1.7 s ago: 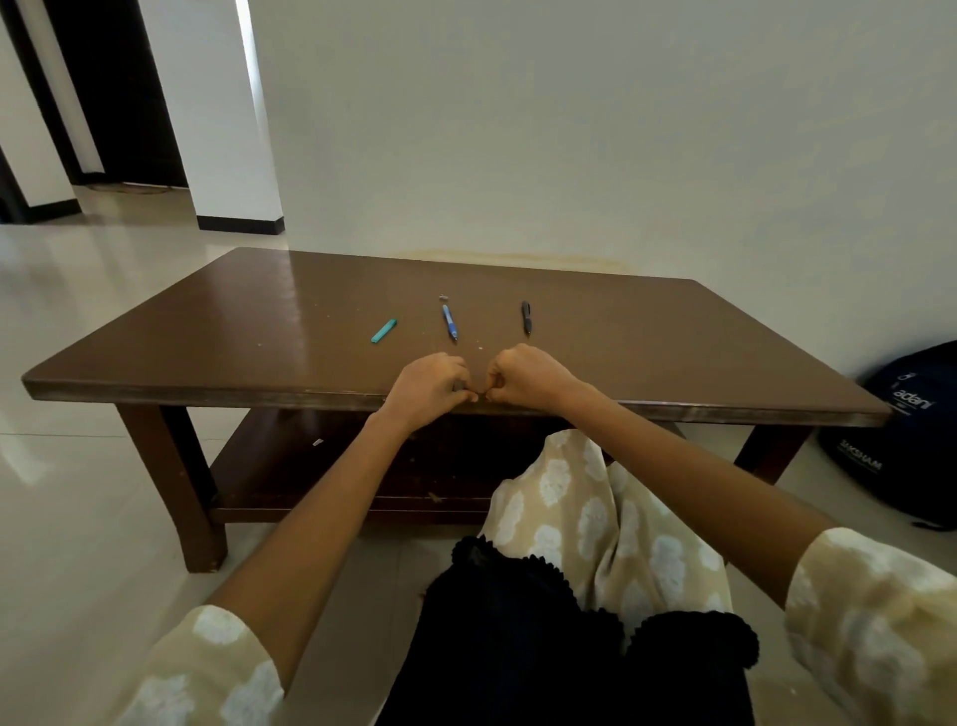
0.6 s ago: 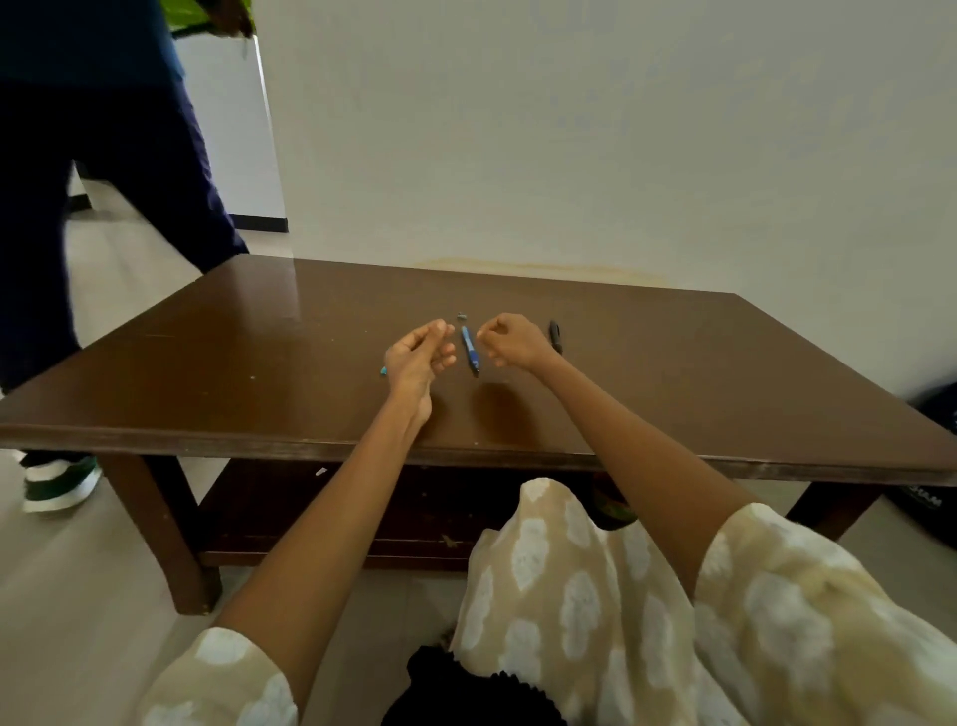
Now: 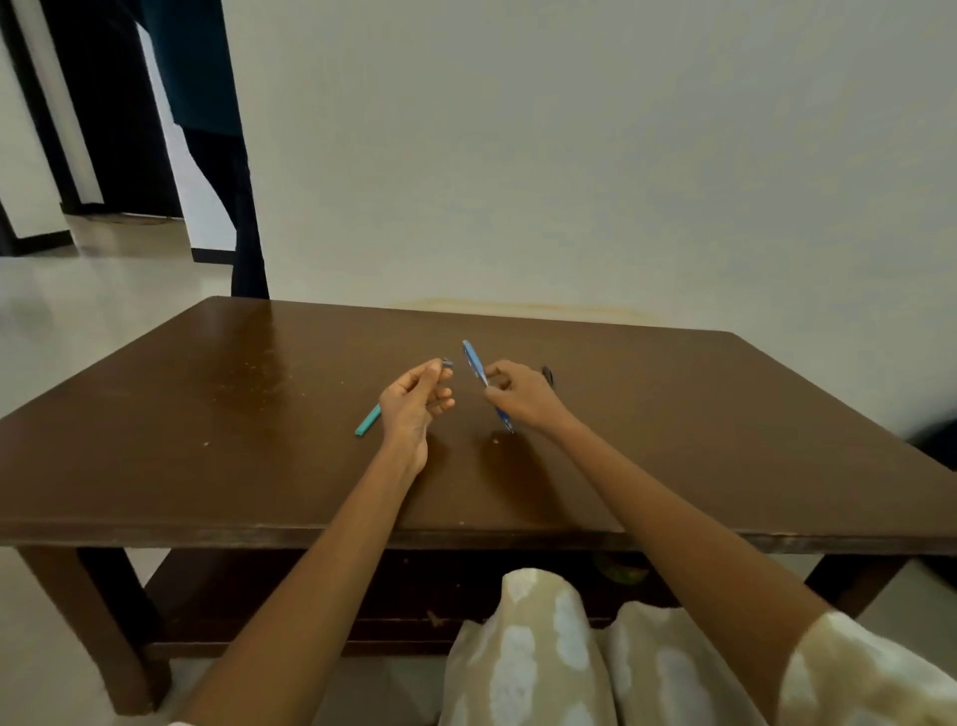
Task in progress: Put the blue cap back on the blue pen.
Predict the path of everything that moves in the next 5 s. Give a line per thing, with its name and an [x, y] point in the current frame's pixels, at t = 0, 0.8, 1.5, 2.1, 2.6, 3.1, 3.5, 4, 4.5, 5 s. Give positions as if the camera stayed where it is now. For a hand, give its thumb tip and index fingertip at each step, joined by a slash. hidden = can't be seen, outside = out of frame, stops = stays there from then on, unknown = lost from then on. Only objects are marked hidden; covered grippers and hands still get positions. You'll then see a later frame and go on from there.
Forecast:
blue pen: [486, 383] [494, 377] [493, 380] [491, 379] [493, 378] [485, 374] [437, 338] [433, 334] [436, 340] [452, 346]
left hand: [438, 368]/[441, 362] [445, 347]/[443, 342] [445, 349]/[442, 344] [454, 354]/[452, 348] [464, 356]/[469, 345] [468, 359]/[462, 344] [427, 315]/[422, 305] [426, 307]/[421, 297] [428, 312]/[424, 303] [453, 319]/[449, 309]
right hand: [487, 389]/[482, 376] [500, 384]/[496, 390] [498, 389]/[494, 392] [496, 390]/[492, 391] [496, 390]/[490, 389] [490, 392]/[479, 378] [484, 358]/[471, 350] [448, 351]/[461, 360] [440, 344]/[451, 353] [478, 291]/[478, 283]

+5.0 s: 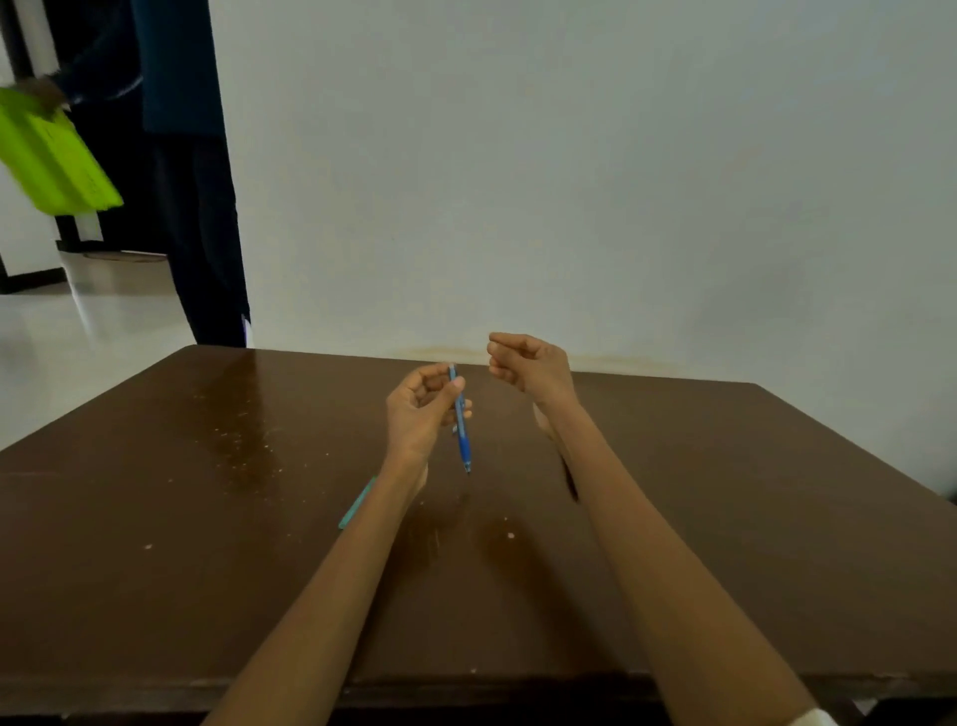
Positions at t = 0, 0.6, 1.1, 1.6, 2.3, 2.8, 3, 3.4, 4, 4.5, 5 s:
blue pen: [459, 419] [464, 390] [468, 391] [464, 392] [434, 418] [443, 422] [444, 421] [442, 421] [446, 426] stops
small blue-grey pen cap: hidden hidden hidden hidden hidden [479, 363] [467, 341] [462, 356] [462, 366] stops
left hand: [460, 383]/[455, 370] [474, 389]/[469, 373] [479, 392]/[475, 375] [476, 390]/[467, 371] [441, 375]/[432, 363] [453, 379]/[446, 367] [452, 379]/[445, 368] [452, 379]/[447, 368] [459, 384]/[456, 373] stops
right hand: [488, 349]/[488, 339] [478, 373]/[467, 366] [480, 374]/[472, 370] [477, 373]/[471, 367] [447, 412]/[457, 428] [481, 356]/[472, 352] [469, 335]/[456, 330] [468, 360]/[452, 348] [470, 362]/[460, 340] [461, 359]/[469, 344] [458, 361]/[463, 348]

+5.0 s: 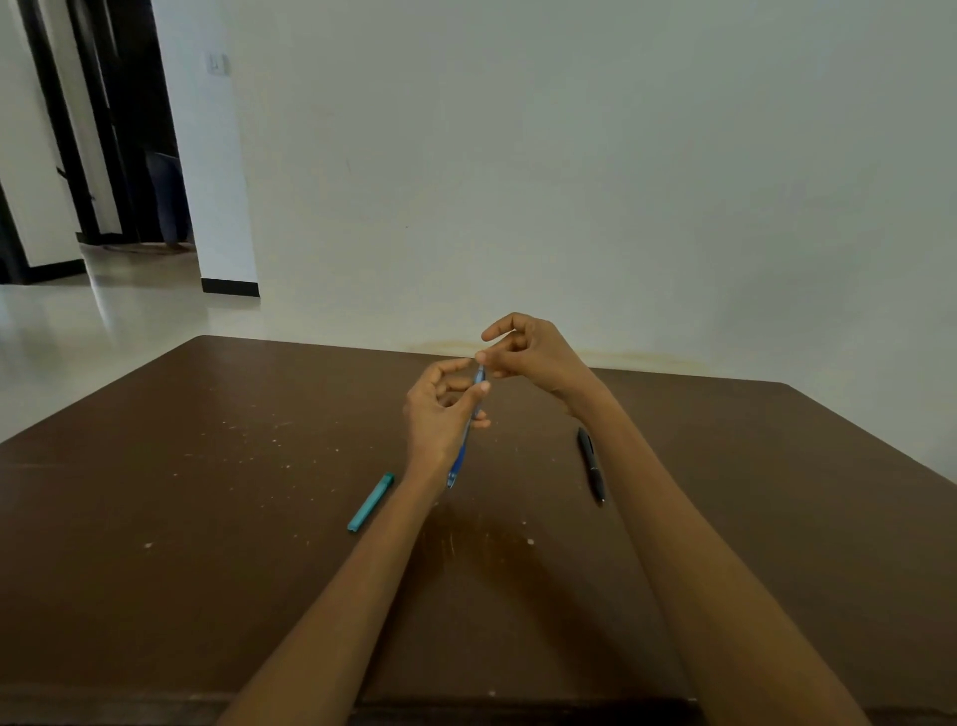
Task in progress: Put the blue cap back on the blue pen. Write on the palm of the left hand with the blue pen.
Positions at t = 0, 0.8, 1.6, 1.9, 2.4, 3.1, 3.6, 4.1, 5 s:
blue pen: [465, 428] [546, 338] [556, 339] [549, 340] [541, 345] [526, 347] stops
small blue-grey pen cap: [481, 362] [573, 274] hidden hidden hidden hidden hidden hidden [542, 279]
left hand: [484, 382]/[471, 361] [438, 378]/[488, 363] [448, 393]/[504, 380] [450, 392]/[506, 379] [446, 385]/[507, 368] stops
right hand: [475, 356]/[481, 342] [582, 268]/[551, 285] [581, 276]/[582, 312] [572, 278]/[574, 312] [560, 283]/[566, 314] [535, 281]/[543, 313] [535, 285]/[541, 314] [540, 285]/[546, 316] [544, 265]/[525, 308]

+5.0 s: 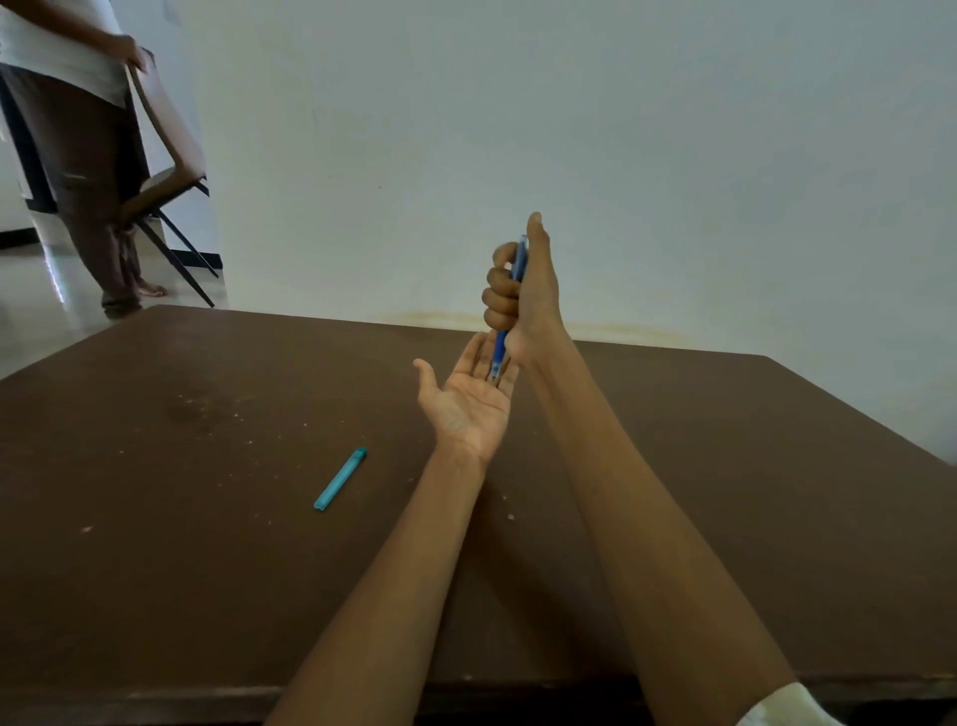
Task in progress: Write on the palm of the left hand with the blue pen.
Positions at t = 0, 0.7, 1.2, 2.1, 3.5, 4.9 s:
small blue-grey pen cap: [525, 238] [531, 246] [531, 243] [543, 261] [538, 262] [532, 266]
right hand: [527, 223]/[506, 270] [523, 241]/[526, 277] [526, 235]/[528, 280] [536, 256]/[534, 294] [532, 258]/[530, 294] [525, 262]/[525, 298]

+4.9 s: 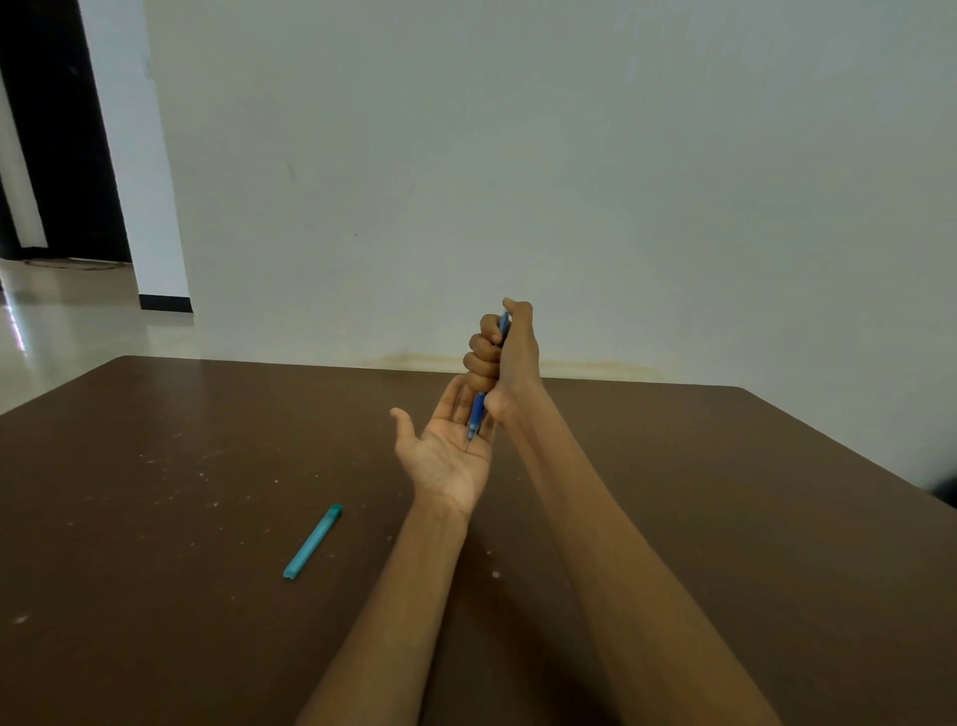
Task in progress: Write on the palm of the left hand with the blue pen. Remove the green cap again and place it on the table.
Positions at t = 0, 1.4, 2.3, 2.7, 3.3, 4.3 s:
blue pen: [489, 376] [499, 386] [500, 469] [491, 486] [489, 479] [489, 479]
small blue-grey pen cap: [508, 311] [531, 339] [492, 426] hidden hidden hidden
teal green stick-shaped case: [313, 542] [313, 542] [313, 542] [313, 542] hidden [366, 500]
left hand: [399, 399]/[467, 380] [398, 405]/[463, 386] [452, 404]/[478, 423] [465, 412]/[479, 441] [380, 452]/[379, 463] [352, 455]/[347, 460]
right hand: [501, 308]/[503, 344] [521, 338]/[508, 349] [489, 432]/[488, 438] [485, 448]/[487, 450] [381, 507]/[387, 483] [346, 520]/[363, 487]

